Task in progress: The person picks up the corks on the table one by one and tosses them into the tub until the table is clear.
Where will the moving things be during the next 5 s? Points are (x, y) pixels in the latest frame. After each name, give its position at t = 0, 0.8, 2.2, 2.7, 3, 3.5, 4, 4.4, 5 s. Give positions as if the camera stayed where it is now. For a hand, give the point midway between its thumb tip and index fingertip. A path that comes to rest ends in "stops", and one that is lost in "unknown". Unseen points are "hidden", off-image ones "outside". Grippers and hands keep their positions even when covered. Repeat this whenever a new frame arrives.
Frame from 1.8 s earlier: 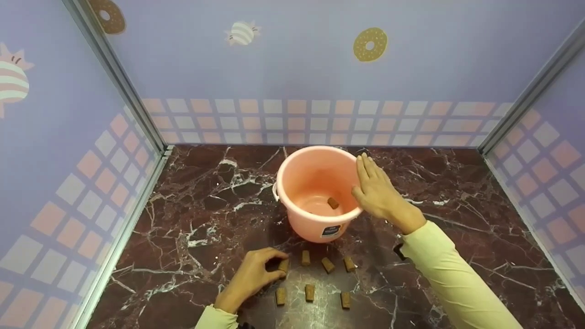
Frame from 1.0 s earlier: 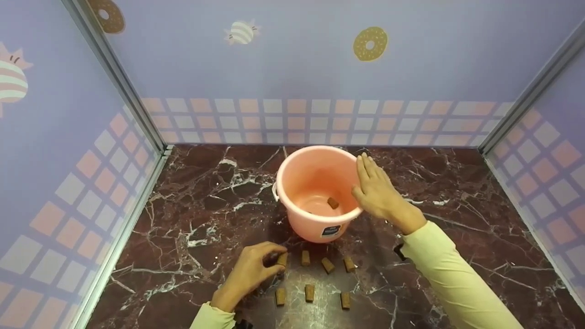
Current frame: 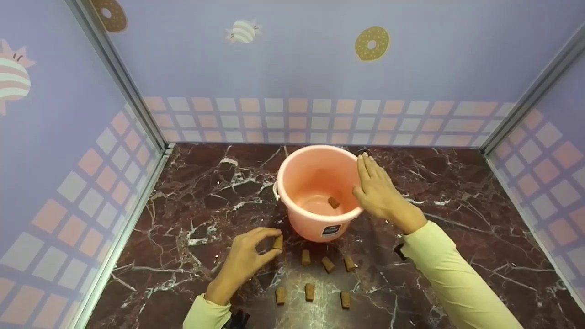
small brown cork: (278, 242) (274, 231) (282, 199) (289, 194) (291, 191) (295, 189) (295, 187) (294, 185) (315, 198)
left hand: (277, 238) (273, 225) (281, 196) (288, 190) (290, 188) (293, 185) (293, 183) (293, 181) (292, 178)

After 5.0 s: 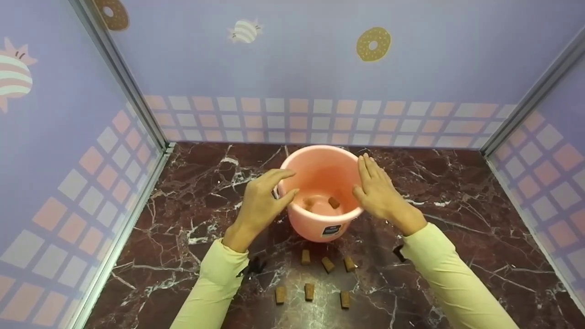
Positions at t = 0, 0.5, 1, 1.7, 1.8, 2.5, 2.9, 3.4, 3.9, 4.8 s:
left hand: (292, 178) (288, 184) (284, 195) (279, 214) (279, 216) (278, 233) (277, 243) (282, 259) (285, 269) (288, 278)

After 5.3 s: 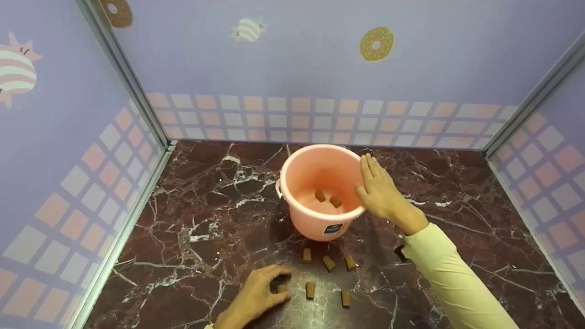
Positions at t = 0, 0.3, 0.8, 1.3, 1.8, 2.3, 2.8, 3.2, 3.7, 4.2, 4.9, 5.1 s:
small brown cork: (282, 289) (282, 290) (276, 283) (275, 285) (278, 281) (282, 277) (283, 268) (284, 261) (284, 251) (283, 237) (284, 215) (286, 211)
left hand: (290, 279) (288, 283) (281, 279) (278, 280) (278, 277) (282, 273) (282, 263) (283, 258) (284, 247) (282, 234) (283, 212) (284, 207)

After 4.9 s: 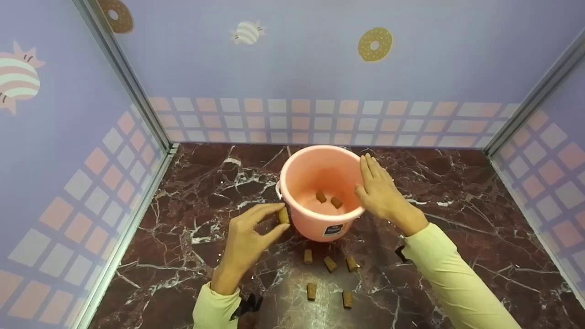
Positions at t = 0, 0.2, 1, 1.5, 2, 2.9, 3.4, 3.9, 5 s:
small brown cork: (283, 216) (285, 212) (293, 198) (301, 194) (303, 191) (305, 196) stops
left hand: (283, 213) (284, 208) (292, 194) (300, 190) (301, 187) (301, 187) (299, 188) (293, 195) (289, 208)

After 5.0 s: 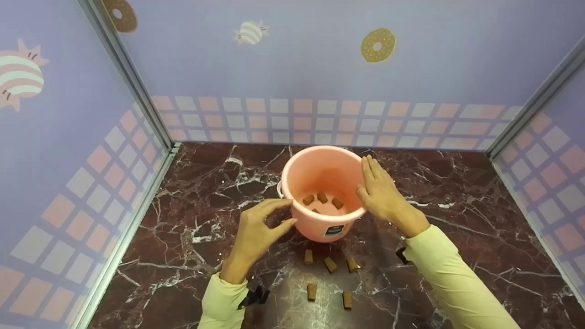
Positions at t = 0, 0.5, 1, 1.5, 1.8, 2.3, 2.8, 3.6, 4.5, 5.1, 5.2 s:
left hand: (290, 208) (289, 212) (289, 218) (293, 224) (294, 226) (297, 230) (299, 234) (302, 239) (306, 245) stops

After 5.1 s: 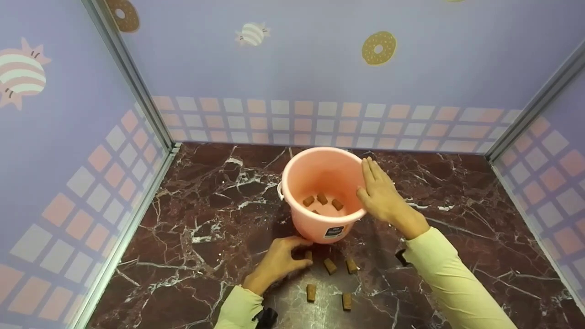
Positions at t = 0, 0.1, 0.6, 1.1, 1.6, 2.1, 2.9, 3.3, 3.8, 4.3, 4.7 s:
small brown cork: (309, 256) (309, 256) (308, 257) (308, 257) (308, 258) (308, 257) (308, 258) (306, 256) (305, 255) (300, 252) (295, 247)
left hand: (309, 249) (309, 249) (309, 252) (310, 253) (309, 254) (309, 253) (308, 253) (306, 252) (304, 251) (299, 247) (295, 242)

